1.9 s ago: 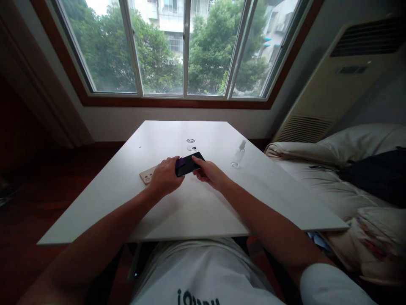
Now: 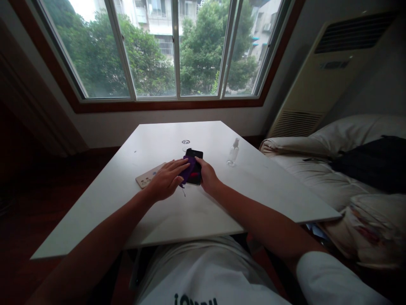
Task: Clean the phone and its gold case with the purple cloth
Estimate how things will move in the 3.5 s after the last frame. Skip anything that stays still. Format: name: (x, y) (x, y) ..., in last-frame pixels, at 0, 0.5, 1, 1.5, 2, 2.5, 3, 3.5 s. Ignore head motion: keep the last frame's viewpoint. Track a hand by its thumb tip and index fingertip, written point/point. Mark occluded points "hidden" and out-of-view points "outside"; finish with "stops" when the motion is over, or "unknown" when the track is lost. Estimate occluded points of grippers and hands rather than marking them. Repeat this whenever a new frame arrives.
black smartphone: (193, 167) (186, 172) (186, 172) (186, 174) (192, 168) (195, 165) (191, 167) (184, 175)
purple cloth: (188, 168) (183, 164) (182, 162) (180, 168) (183, 174) (185, 179) (183, 179) (177, 173)
left hand: (184, 177)/(191, 164) (179, 168)/(185, 158) (178, 162)/(175, 155) (180, 165)/(181, 164) (184, 170)/(185, 171) (188, 177)/(187, 177) (187, 176)/(186, 177) (179, 169)/(178, 172)
right hand: (195, 157)/(190, 160) (188, 161)/(184, 166) (188, 159)/(183, 167) (187, 161)/(185, 171) (195, 155)/(191, 163) (199, 153)/(195, 161) (195, 155)/(192, 165) (185, 163)/(182, 174)

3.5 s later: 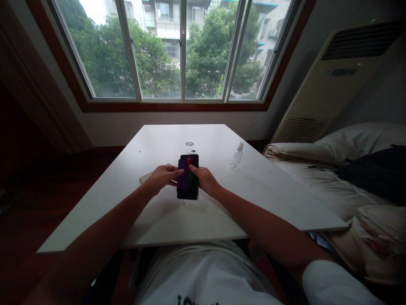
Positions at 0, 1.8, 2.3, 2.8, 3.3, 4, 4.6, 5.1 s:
black smartphone: (188, 177) (182, 182) (180, 181) (185, 178) (189, 174) stops
purple cloth: (182, 175) (175, 171) (173, 170) (173, 170) (173, 170) (170, 172) stops
left hand: (184, 171)/(182, 174) (180, 162)/(182, 168) (178, 161)/(180, 166) (177, 161)/(178, 165) (178, 164)/(181, 165) (180, 164)/(180, 164) (178, 168)/(180, 165) (174, 163)/(180, 163)

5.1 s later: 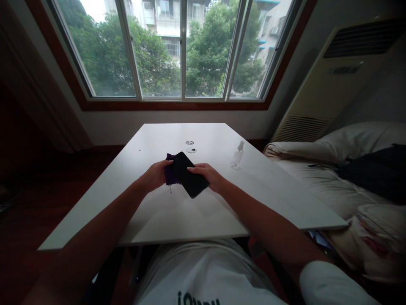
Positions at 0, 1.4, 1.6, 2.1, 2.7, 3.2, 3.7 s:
black smartphone: (190, 175) (189, 162) stops
purple cloth: (170, 170) (172, 170) (172, 173) (172, 176) (169, 179) stops
left hand: (175, 161)/(181, 162) (164, 152)/(173, 155) (166, 151)/(174, 157) (174, 156)/(178, 163) (181, 167)/(178, 169) (177, 169)/(179, 166) (173, 161)/(177, 167)
right hand: (188, 169)/(185, 173) (195, 161)/(195, 167) (194, 162)/(194, 167) (198, 155)/(193, 157) (198, 156)/(192, 160) (200, 155)/(195, 163) (202, 153)/(198, 162)

